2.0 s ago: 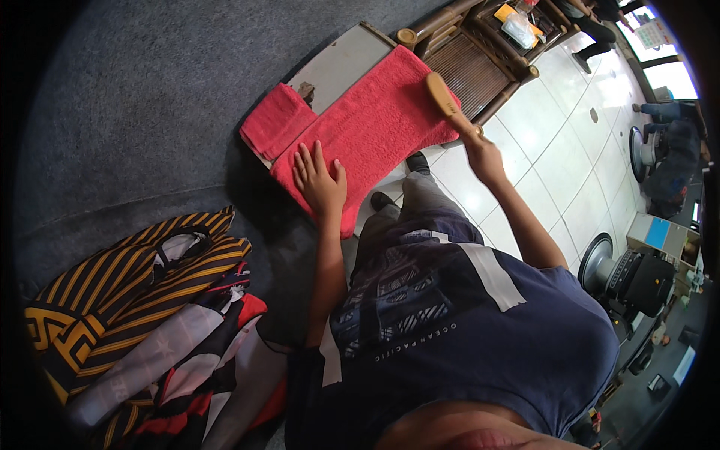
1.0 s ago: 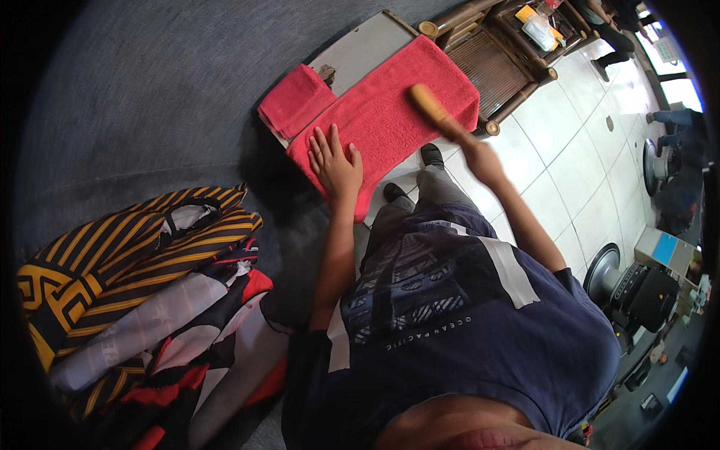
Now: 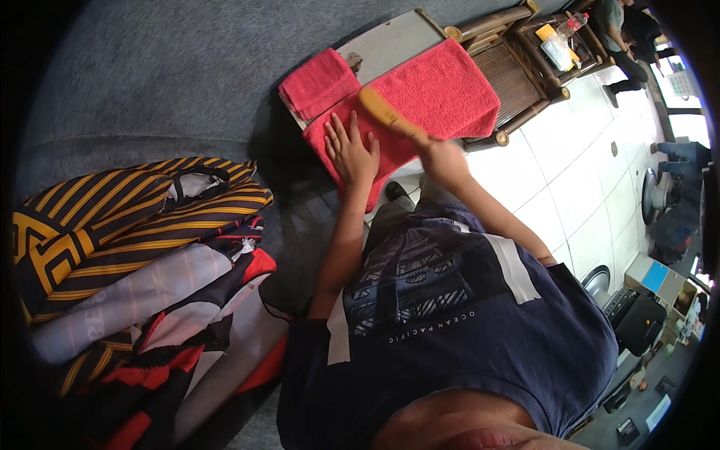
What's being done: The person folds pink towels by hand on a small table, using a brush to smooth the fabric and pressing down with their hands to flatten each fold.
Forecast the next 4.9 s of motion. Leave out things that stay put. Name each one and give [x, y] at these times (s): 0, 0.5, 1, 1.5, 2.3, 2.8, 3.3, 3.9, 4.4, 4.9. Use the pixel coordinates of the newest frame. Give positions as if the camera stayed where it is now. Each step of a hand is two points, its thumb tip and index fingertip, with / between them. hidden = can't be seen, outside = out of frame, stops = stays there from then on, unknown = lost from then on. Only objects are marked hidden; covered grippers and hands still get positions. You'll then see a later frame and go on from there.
wooden hand brush: [397, 121] [441, 85] [491, 65] [433, 96] [471, 59] [466, 71] [440, 97] [425, 113] [417, 148] [502, 91]
right hand: [426, 143]/[421, 135] [456, 116]/[454, 112] [493, 88]/[490, 83] [464, 115]/[458, 112] [487, 88]/[482, 83] [482, 102]/[473, 81] [473, 120]/[459, 107] [457, 131]/[441, 112] [457, 155]/[439, 133] [516, 104]/[510, 90]

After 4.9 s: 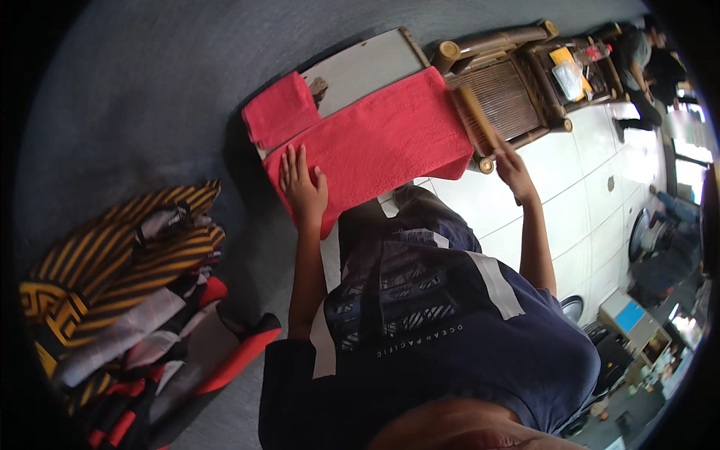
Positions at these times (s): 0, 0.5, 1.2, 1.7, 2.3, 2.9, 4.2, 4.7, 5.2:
large pink towel: [371, 141] [371, 141] [371, 141] [368, 147] [367, 149] [367, 148] [355, 138] [347, 124] [355, 146]
wooden hand brush: [484, 129] [469, 122] [457, 57] [449, 53] [458, 58] [454, 60] outside outside [503, 49]
right hand: [496, 147]/[494, 129] [478, 145]/[482, 122] [456, 83]/[453, 75] [451, 80]/[449, 77] [458, 89]/[458, 80] [453, 84]/[453, 84] [478, 20]/[484, 16] [475, 3]/[485, 3] [507, 69]/[513, 60]

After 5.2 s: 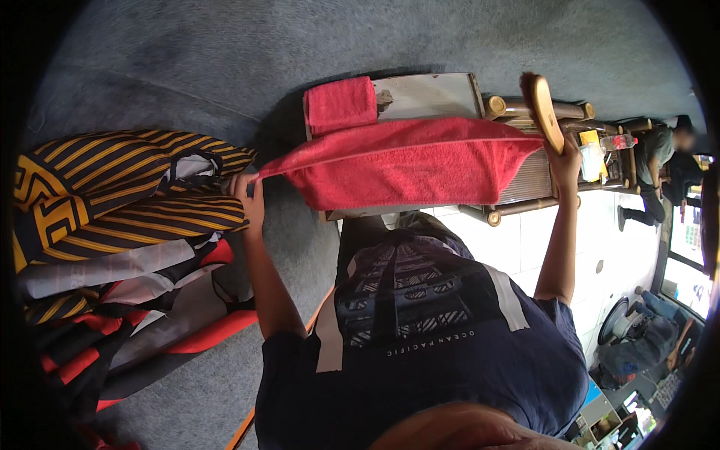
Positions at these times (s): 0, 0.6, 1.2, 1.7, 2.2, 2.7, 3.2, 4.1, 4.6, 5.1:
large pink towel: [399, 164] [400, 177] [403, 175] [404, 176] [414, 176] [405, 167] stops
wooden hand brush: [548, 121] [523, 180] [542, 172] [541, 156] [540, 142] [513, 127] [438, 176] [487, 162] [426, 183] [443, 168]
left hand: [257, 178]/[254, 176] [274, 216]/[270, 215] [301, 198]/[291, 184] [336, 188]/[318, 167] [335, 192]/[319, 169] [363, 184]/[350, 157] [399, 180]/[388, 148] [381, 176]/[366, 147] stops
right hand: [546, 139]/[553, 134] [530, 201]/[535, 194] [523, 187]/[523, 194] [492, 172]/[483, 173] [519, 154]/[521, 152] [505, 168]/[516, 145] [453, 207]/[443, 177] [489, 191]/[489, 168] [443, 211]/[438, 190] [455, 204]/[452, 189]

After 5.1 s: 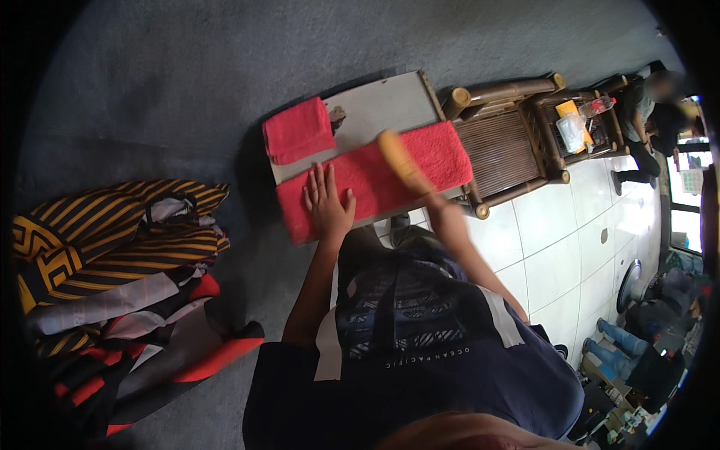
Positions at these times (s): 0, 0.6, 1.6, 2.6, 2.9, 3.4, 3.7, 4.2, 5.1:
large pink towel: [374, 177] [374, 177] [374, 177] [374, 177] [374, 177] [374, 177] [370, 179] [366, 180] [354, 185]
wooden hand brush: [409, 171] [443, 150] [378, 187] [463, 155] [457, 166] [502, 160] [504, 119] [477, 122] [458, 133]
left hand: [347, 191]/[328, 165] [351, 188]/[330, 163] [352, 185]/[332, 160] [342, 190]/[326, 165] [342, 189]/[325, 164] [277, 223]/[271, 222] [298, 230]/[300, 223] [283, 232]/[289, 226] [243, 234]/[251, 223]
right hand: [428, 205]/[422, 191] [450, 182]/[447, 157] [407, 210]/[392, 190] [473, 180]/[473, 157] [465, 187]/[463, 174] [505, 177]/[507, 161] [513, 146]/[511, 124] [492, 149]/[487, 128] [475, 162]/[470, 138]

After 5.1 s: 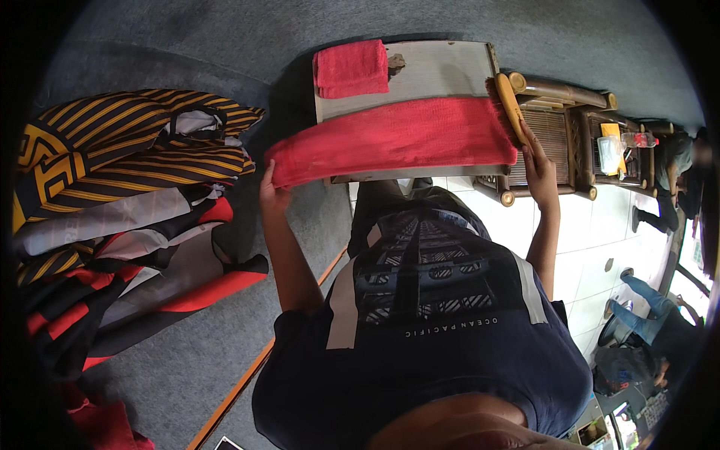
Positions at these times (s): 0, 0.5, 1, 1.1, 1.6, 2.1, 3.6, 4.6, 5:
large pink towel: [399, 135] [402, 137] [443, 127] [450, 130] [450, 130] [450, 130] [449, 135] [424, 128] [412, 137]
wooden hand brush: [514, 115] [516, 116] [531, 127] [535, 131] [452, 134] [503, 134] [483, 148] [423, 139] [458, 140]
left hand: [267, 161]/[278, 152] [297, 142]/[294, 134] [474, 140]/[466, 122] [461, 145]/[457, 132] [406, 167]/[405, 141] [406, 167]/[406, 141] [385, 136]/[365, 121] [335, 139]/[328, 140] [321, 146]/[316, 149]
right hand: [524, 148]/[524, 124] [522, 148]/[523, 126] [536, 158]/[541, 136] [536, 163]/[545, 141] [468, 177]/[462, 151] [505, 170]/[506, 146] [488, 181]/[490, 160] [443, 175]/[434, 149] [471, 172]/[468, 150]

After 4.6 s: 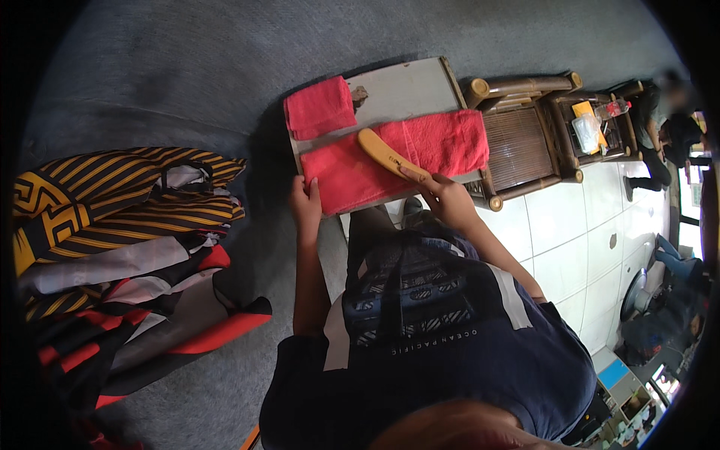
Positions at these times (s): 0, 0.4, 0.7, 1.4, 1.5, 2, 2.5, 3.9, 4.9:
large pink towel: [391, 151] [383, 162] [383, 161] [382, 162] [382, 162] [377, 160] [375, 158] [443, 141] [443, 141]
wooden hand brush: [395, 162] [430, 156] [505, 136] [458, 148] [481, 136] [411, 156] [517, 108] [422, 157] [454, 146]
left hand: [315, 178]/[309, 180] [304, 187]/[299, 191] [301, 181]/[295, 184] [304, 188]/[301, 194] [304, 187]/[300, 192] [296, 170]/[299, 168] [294, 166]/[293, 162] [435, 168]/[428, 132] [412, 173]/[403, 138]
right hand: [421, 193]/[407, 169] [449, 184]/[441, 163] [511, 162]/[509, 140] [474, 178]/[470, 157] [492, 167]/[490, 145] [436, 184]/[427, 160] [515, 142]/[521, 118] [446, 192]/[436, 168] [471, 177]/[467, 153]

